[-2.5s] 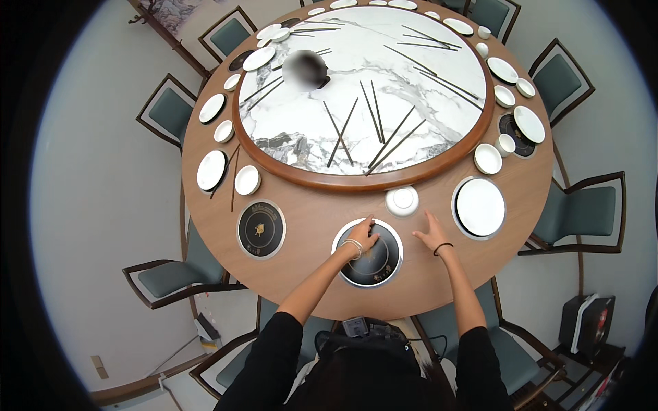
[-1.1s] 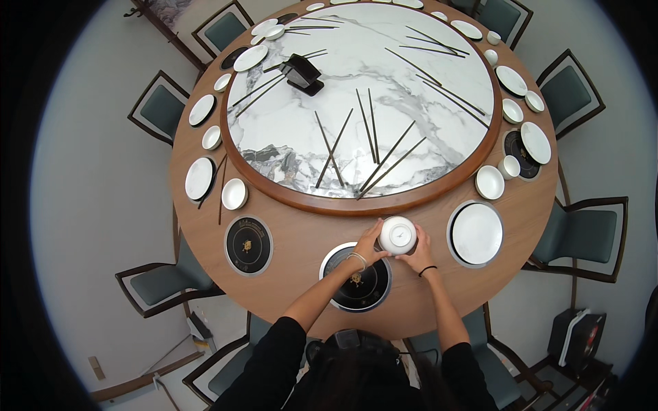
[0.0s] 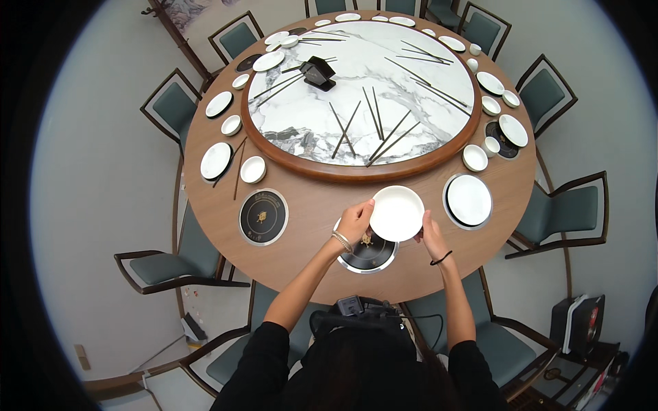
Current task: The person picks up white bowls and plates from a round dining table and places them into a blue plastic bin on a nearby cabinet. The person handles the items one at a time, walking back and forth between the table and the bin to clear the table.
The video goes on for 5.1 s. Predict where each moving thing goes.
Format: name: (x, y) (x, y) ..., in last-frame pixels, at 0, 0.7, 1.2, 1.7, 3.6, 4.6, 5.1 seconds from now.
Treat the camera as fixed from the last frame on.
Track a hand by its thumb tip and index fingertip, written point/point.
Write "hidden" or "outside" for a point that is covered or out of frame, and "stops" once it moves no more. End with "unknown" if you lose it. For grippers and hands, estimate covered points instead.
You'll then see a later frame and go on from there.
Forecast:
white bowl: (397, 213) (353, 331) (405, 408) outside outside hidden hidden
left hand: (372, 202)/(377, 216) (340, 359)/(331, 302) outside/(413, 384) outside outside unknown
right hand: (426, 211)/(408, 220) (352, 358)/(385, 310) outside/(444, 390) outside outside unknown

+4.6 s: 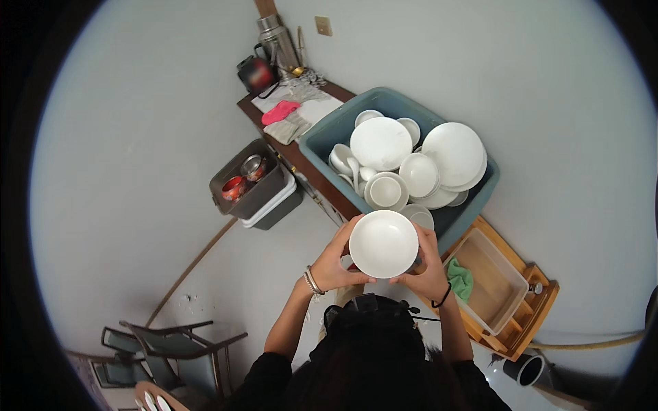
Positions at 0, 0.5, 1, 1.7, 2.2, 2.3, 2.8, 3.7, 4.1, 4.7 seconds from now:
white bowl: (383, 244) (375, 177) (413, 152) (420, 170) (423, 172) (423, 173) (428, 178) stops
left hand: (374, 282)/(368, 215) (358, 211)/(370, 155) (390, 168)/(410, 131) (403, 176)/(421, 149) (406, 175)/(426, 152) (406, 176)/(426, 152) (405, 180)/(430, 156) (425, 146)/(423, 129) (421, 150)/(418, 147) (410, 153)/(412, 138)
right hand: (388, 283)/(411, 221) (372, 215)/(409, 174) (433, 172)/(446, 160) (434, 188)/(447, 181) (434, 192)/(449, 182) (433, 192)/(449, 182) (435, 198)/(453, 191) (445, 203)/(462, 198) (466, 190)/(469, 188) (458, 193)/(461, 192)

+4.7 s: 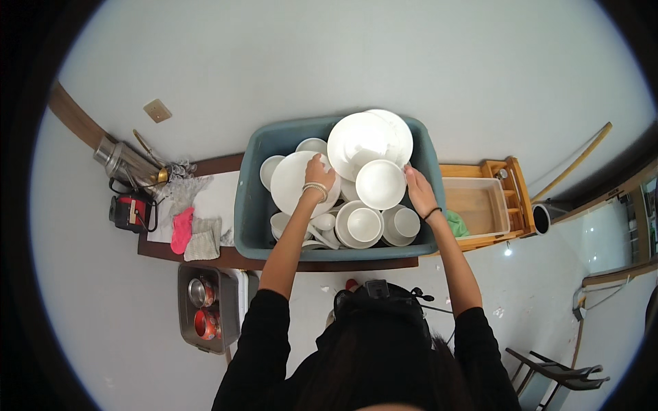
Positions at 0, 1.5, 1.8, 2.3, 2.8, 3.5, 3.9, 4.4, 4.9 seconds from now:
left hand: (331, 170)/(320, 155) (537, 328)/(539, 323) (562, 328)/(560, 331) (583, 321)/(580, 326) (583, 358)/(580, 362) (571, 398)/(567, 401) (569, 410)/outside outside outside
right hand: (409, 172)/(406, 168) (529, 406)/(531, 402) outside/(530, 410) (537, 410)/(536, 410) outside outside unknown

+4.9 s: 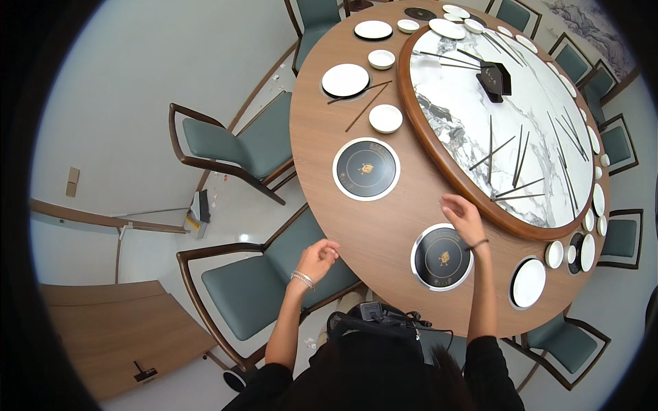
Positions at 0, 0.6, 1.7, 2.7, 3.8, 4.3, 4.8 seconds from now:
white bowl: (386, 118) (386, 118) (386, 124) (429, 245) outside outside outside
left hand: (333, 250)/(336, 247) (371, 162)/(363, 147) (384, 146)/(374, 119) (401, 275)/(407, 204) outside outside outside
right hand: (445, 209)/(445, 198) (404, 160)/(412, 147) (383, 143)/(401, 118) (423, 284)/(464, 222) outside outside outside

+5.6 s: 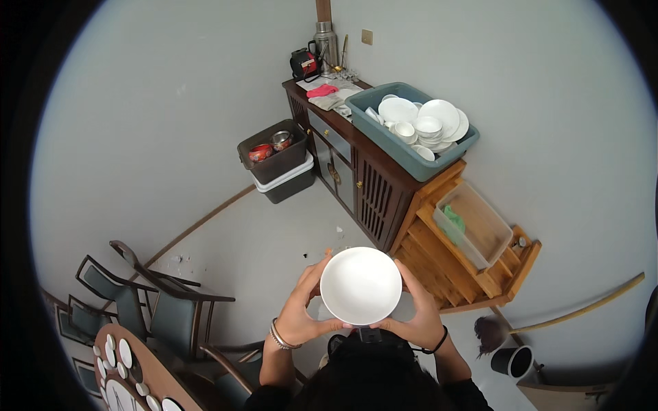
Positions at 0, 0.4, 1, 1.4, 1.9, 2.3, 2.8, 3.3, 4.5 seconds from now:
white bowl: (361, 286) (391, 195) (410, 137) (414, 120) (389, 105) (396, 97) (411, 118) (413, 128) (408, 118)
left hand: (353, 327)/(334, 257) (384, 236)/(367, 179) (408, 163)/(391, 124) (407, 138)/(402, 108) (376, 116)/(385, 97) (384, 109)/(393, 91) (400, 126)/(408, 110) (404, 139)/(409, 122) (387, 116)/(391, 105)
right hand: (372, 325)/(396, 260) (403, 230)/(415, 180) (421, 161)/(424, 131) (418, 141)/(431, 121) (386, 121)/(408, 109) (416, 95)/(413, 103) (423, 117)/(428, 127) (420, 128)/(426, 131) (434, 124)/(447, 116)

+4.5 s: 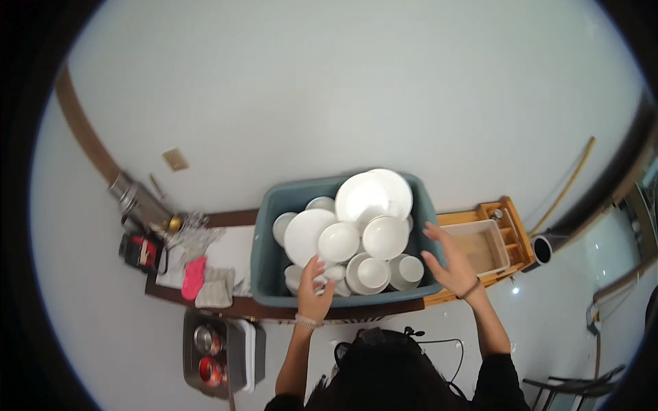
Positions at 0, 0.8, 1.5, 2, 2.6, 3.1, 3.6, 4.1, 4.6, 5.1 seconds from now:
left hand: (333, 280)/(317, 257) (466, 321)/(468, 320) (553, 341)/(554, 341) (590, 333)/(591, 334) (594, 356)/(593, 359) unknown
right hand: (427, 255)/(431, 228) (545, 405)/(547, 400) outside outside unknown

